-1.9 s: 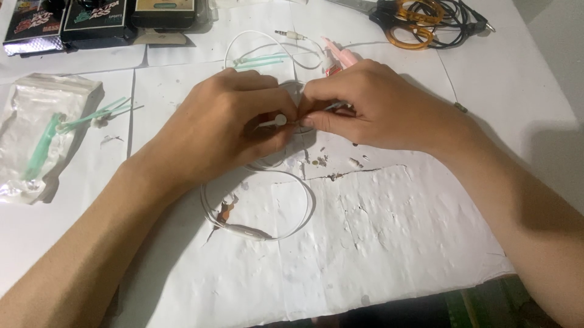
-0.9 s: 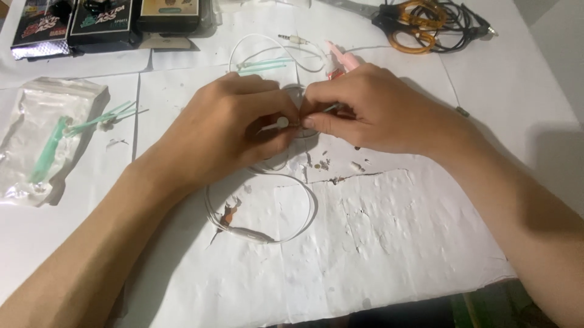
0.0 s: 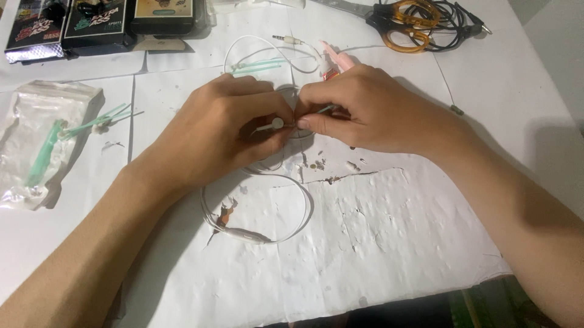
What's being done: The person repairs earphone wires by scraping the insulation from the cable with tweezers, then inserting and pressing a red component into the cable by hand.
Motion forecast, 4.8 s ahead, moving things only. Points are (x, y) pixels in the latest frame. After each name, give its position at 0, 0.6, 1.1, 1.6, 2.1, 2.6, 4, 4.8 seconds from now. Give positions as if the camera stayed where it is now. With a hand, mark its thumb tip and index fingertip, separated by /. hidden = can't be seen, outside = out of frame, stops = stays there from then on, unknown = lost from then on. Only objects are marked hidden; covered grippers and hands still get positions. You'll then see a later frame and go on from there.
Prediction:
left hand: (286, 142)/(285, 128) (287, 143)/(286, 129) (285, 142)/(286, 128) (287, 143)/(286, 129) (283, 140)/(282, 126) (282, 141)/(286, 126) (288, 130)/(282, 121) (286, 130)/(283, 118)
right hand: (308, 126)/(312, 126) (308, 125)/(320, 126) (309, 128)/(315, 128) (309, 128)/(315, 128) (303, 120)/(315, 120) (311, 116)/(320, 119) stops

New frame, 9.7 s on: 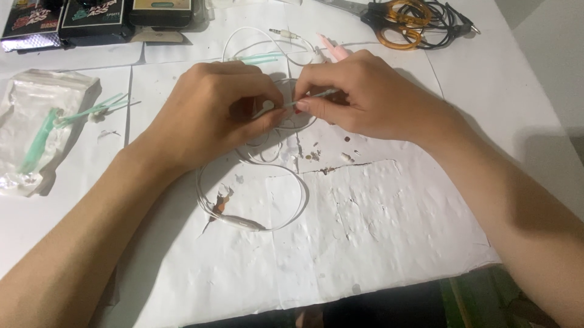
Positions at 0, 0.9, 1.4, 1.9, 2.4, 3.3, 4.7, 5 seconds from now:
white wired earphones: (267, 106) (270, 105) (269, 105) (268, 105) (269, 105) (268, 103) (267, 107) (278, 114)
left hand: (282, 117)/(277, 110) (281, 118)/(281, 106) (283, 118)/(279, 106) (283, 117)/(278, 108) (285, 115)/(280, 107) (284, 114)/(278, 107) (271, 107)/(275, 101) (278, 125)/(276, 114)
right hand: (303, 108)/(306, 112) (307, 101)/(314, 108) (306, 102)/(317, 109) (306, 103)/(317, 109) (303, 107)/(307, 110) (305, 101)/(314, 106) (301, 103)/(297, 100) (306, 105)/(305, 111)

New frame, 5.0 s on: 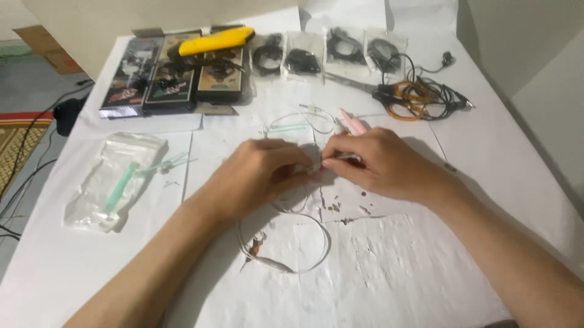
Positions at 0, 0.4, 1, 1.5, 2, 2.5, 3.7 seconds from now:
white wired earphones: (308, 170) (304, 171) (302, 168) (298, 161) (298, 161) (295, 167) (291, 166)
right hand: (329, 164)/(328, 169) (327, 174)/(330, 180) (329, 171)/(331, 179) (336, 177)/(333, 176) (333, 176)/(328, 175) (320, 169)/(318, 174) (324, 167)/(320, 162)

